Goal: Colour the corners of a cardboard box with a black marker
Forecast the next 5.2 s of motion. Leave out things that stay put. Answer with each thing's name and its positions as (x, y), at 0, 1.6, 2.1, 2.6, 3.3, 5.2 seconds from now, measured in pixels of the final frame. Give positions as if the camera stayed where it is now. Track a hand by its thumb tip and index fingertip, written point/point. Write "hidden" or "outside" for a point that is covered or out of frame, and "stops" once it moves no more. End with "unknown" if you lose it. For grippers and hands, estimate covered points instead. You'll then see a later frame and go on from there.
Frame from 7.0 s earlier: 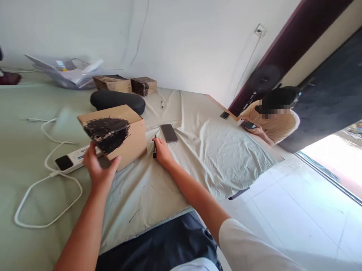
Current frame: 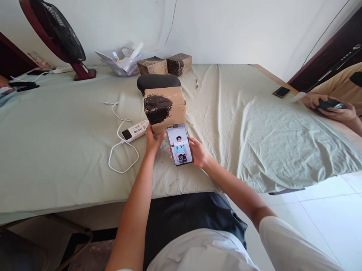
large cardboard box with blackened corner: (165, 108) hidden (170, 106) (170, 106) (167, 112) (181, 123)
dark smartphone: (179, 145) (186, 138) (196, 116) (196, 110) (198, 106) (198, 106)
right hand: (185, 138)/(172, 141) (195, 136)/(183, 140) (202, 110)/(196, 116) (193, 111)/(196, 113) (197, 128)/(195, 127) (197, 147)/(206, 112)

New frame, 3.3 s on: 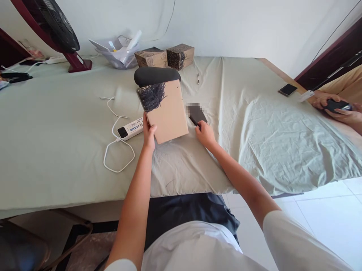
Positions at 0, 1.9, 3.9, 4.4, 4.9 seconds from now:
large cardboard box with blackened corner: (164, 111) (179, 123) hidden (181, 120) (169, 132)
left hand: (159, 124)/(147, 110) (160, 143)/(152, 121) unknown
right hand: (196, 127)/(194, 127) (194, 148)/(205, 112) unknown

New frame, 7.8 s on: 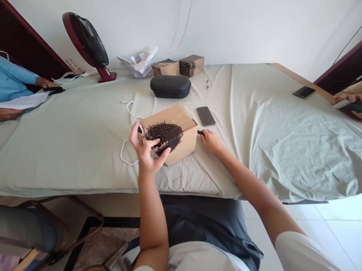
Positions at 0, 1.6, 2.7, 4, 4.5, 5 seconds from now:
large cardboard box with blackened corner: (169, 135) (155, 129) (142, 132) (155, 144) (162, 122) (159, 120)
black marker: (201, 133) (161, 163) (168, 155) (206, 132) (200, 134) (197, 147)
black marker cap: hidden hidden (161, 134) hidden (195, 134) (187, 147)
left hand: (172, 149)/(160, 144) (172, 142)/(138, 124) (168, 145)/(119, 124) (151, 148)/(131, 127) (155, 140)/(141, 127) (186, 148)/(184, 145)
right hand: (201, 135)/(200, 136) (157, 153)/(156, 154) (169, 150)/(168, 149) (204, 128)/(203, 128) (198, 136)/(196, 134) (190, 152)/(190, 149)

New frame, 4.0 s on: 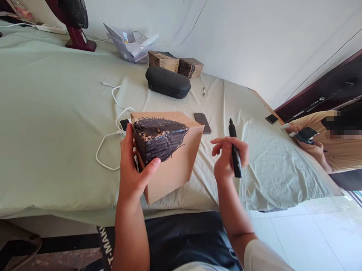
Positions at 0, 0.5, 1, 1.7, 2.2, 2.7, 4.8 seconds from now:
large cardboard box with blackened corner: (166, 153) (171, 124) (167, 120) (167, 120) (167, 120) (167, 120) (179, 124)
black marker: (235, 149) (199, 141) (206, 158) (207, 170) (200, 165) (196, 167) (198, 149)
black marker cap: hidden (193, 140) (192, 156) (178, 154) (184, 153) (184, 155) hidden
left hand: (160, 157)/(131, 123) (156, 143)/(142, 125) (191, 157)/(190, 154) (172, 150)/(174, 148) (186, 156)/(184, 146) (182, 157)/(184, 147) (163, 146)/(157, 136)
right hand: (225, 142)/(224, 141) (196, 143)/(194, 141) (193, 162)/(197, 159) (203, 178)/(195, 166) (195, 170)/(189, 163) (192, 172)/(184, 168) (206, 149)/(220, 120)

